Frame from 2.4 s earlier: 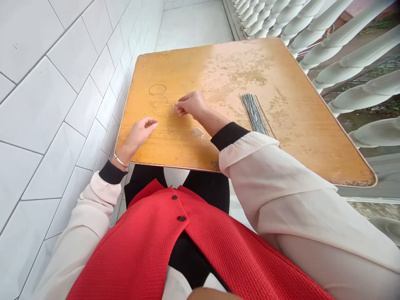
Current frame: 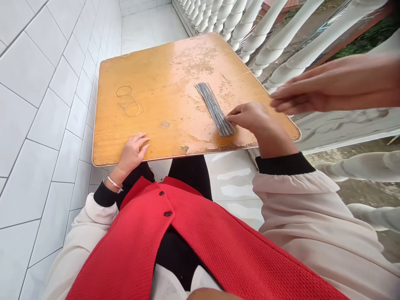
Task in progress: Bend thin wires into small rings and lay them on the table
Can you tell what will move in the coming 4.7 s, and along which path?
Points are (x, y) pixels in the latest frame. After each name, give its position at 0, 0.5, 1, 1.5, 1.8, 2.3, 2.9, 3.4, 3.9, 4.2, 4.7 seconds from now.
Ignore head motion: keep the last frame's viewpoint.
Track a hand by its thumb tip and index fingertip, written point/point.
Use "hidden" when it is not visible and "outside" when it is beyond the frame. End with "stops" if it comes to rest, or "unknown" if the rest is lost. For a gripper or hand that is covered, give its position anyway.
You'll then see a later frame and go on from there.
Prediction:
thin metal wire: (219, 103) (219, 104) (219, 105) (219, 106) (219, 103) (217, 103) (185, 117) (149, 128) (149, 122) (148, 117) (148, 116)
left hand: (147, 145)/(150, 141) (148, 145)/(152, 142) (149, 146)/(152, 142) (149, 146)/(152, 142) (149, 146)/(152, 142) (149, 146)/(152, 143) (147, 140)/(149, 131) (124, 125)/(125, 130) (125, 124)/(124, 130) (130, 117)/(130, 122) (131, 113)/(137, 117)

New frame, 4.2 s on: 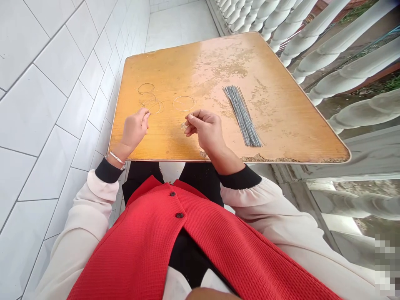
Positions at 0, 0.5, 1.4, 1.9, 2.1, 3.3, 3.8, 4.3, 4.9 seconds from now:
thin metal wire: (169, 116) (169, 114) (174, 112) (173, 101) (170, 103) (165, 122) (167, 114) (168, 111) (167, 107)
left hand: (149, 114)/(149, 119) (151, 110)/(156, 115) (152, 113)/(154, 118) (154, 117)/(156, 123) (151, 116)/(152, 122) (158, 128)/(156, 135) (157, 120)/(160, 126) (152, 123)/(156, 127) (151, 117)/(156, 120)
right hand: (184, 115)/(189, 121) (181, 113)/(184, 118) (197, 114)/(189, 112) (196, 114)/(186, 104) (192, 123)/(181, 113) (169, 125)/(167, 125) (176, 113)/(168, 120) (184, 115)/(176, 116) (179, 111)/(173, 114)

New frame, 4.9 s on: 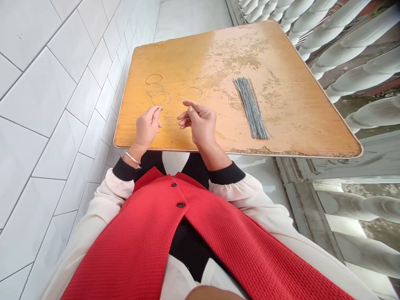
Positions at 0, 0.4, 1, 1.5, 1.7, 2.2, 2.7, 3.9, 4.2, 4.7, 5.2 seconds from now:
thin metal wire: (174, 97) (173, 96) (172, 95) (173, 95) (172, 95) (172, 90) (169, 90) (171, 111) (171, 116) (171, 122) (176, 106)
left hand: (158, 108)/(163, 111) (158, 109)/(162, 110) (158, 111)/(156, 96) (153, 114)/(155, 101) (156, 120)/(162, 116) (156, 122)/(166, 120) (154, 118)/(160, 115) (155, 108)/(159, 119) (159, 113)/(162, 120) (154, 108)/(161, 113) (156, 108)/(166, 111)
right hand: (187, 101)/(180, 105) (181, 107)/(181, 111) (185, 110)/(186, 101) (188, 118)/(185, 115) (189, 116)/(186, 110) (181, 122)/(182, 106) (183, 122)/(176, 117) (185, 121)/(179, 115) (178, 117)/(175, 120) (179, 114)/(178, 119) (177, 118)/(177, 119)

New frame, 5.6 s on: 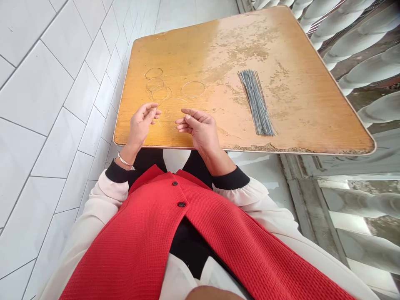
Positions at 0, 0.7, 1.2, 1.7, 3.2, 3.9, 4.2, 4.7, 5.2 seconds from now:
thin metal wire: (173, 98) (171, 98) (172, 96) (173, 97) (171, 100) (167, 116) stops
left hand: (156, 106)/(158, 106) (165, 116)/(164, 112) (162, 115)/(160, 111) (166, 127)/(165, 125) (168, 127)/(168, 123) (157, 134)/(155, 116) (162, 135)/(164, 120) (167, 132)/(167, 122) (166, 133)/(165, 120)
right hand: (181, 113)/(181, 112) (178, 115)/(180, 110) (182, 116)/(180, 115) (176, 127)/(171, 122) (175, 125)/(170, 127) (181, 127)/(180, 117) (175, 128)/(174, 127) (175, 132)/(173, 135) (176, 134)/(174, 130)

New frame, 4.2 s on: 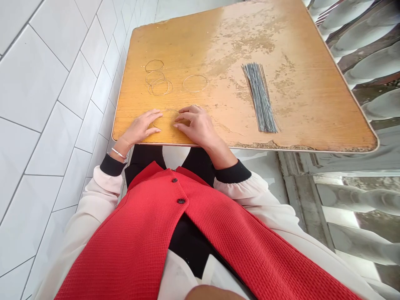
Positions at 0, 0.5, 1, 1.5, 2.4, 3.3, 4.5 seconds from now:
thin metal wire: (168, 112) (170, 114) (169, 112) (173, 110) (176, 109) (174, 106) (173, 108)
left hand: (161, 131)/(163, 116) (167, 129)/(166, 117) (166, 129)/(164, 115) (159, 123)/(166, 119) (157, 114)/(164, 108) (166, 104)/(166, 101) (162, 100)/(164, 105)
right hand: (175, 124)/(174, 123) (175, 128)/(172, 131) (176, 130)/(174, 126) (183, 121)/(183, 116) (184, 112)/(183, 110) (183, 98)/(180, 103) (184, 99)/(181, 103)

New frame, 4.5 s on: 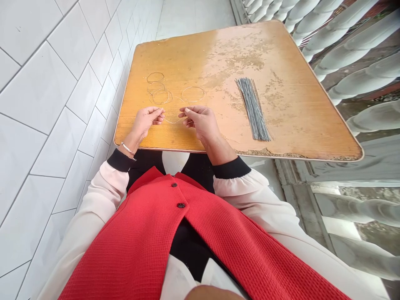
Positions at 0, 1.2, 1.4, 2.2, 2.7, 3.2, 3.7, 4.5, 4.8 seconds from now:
thin metal wire: (173, 116) (161, 106) (158, 107) (156, 102) stops
thin metal wire: hidden hidden hidden hidden hidden (248, 105) (257, 99) (178, 115) (174, 115)
left hand: (163, 109)/(164, 113) (152, 120)/(155, 117) (151, 118)/(153, 118) (147, 110)/(150, 111) (144, 118)/(148, 116) (170, 132)/(173, 134) (168, 133)/(171, 135) (154, 108)/(159, 102) (150, 105)/(150, 109)
right hand: (183, 108)/(181, 111) (171, 116)/(165, 117) (168, 115)/(162, 118) (165, 107)/(162, 110) (217, 96)/(208, 98) (251, 121)/(261, 121) (266, 118)/(270, 120) (198, 128)/(199, 132) (199, 127)/(197, 131)

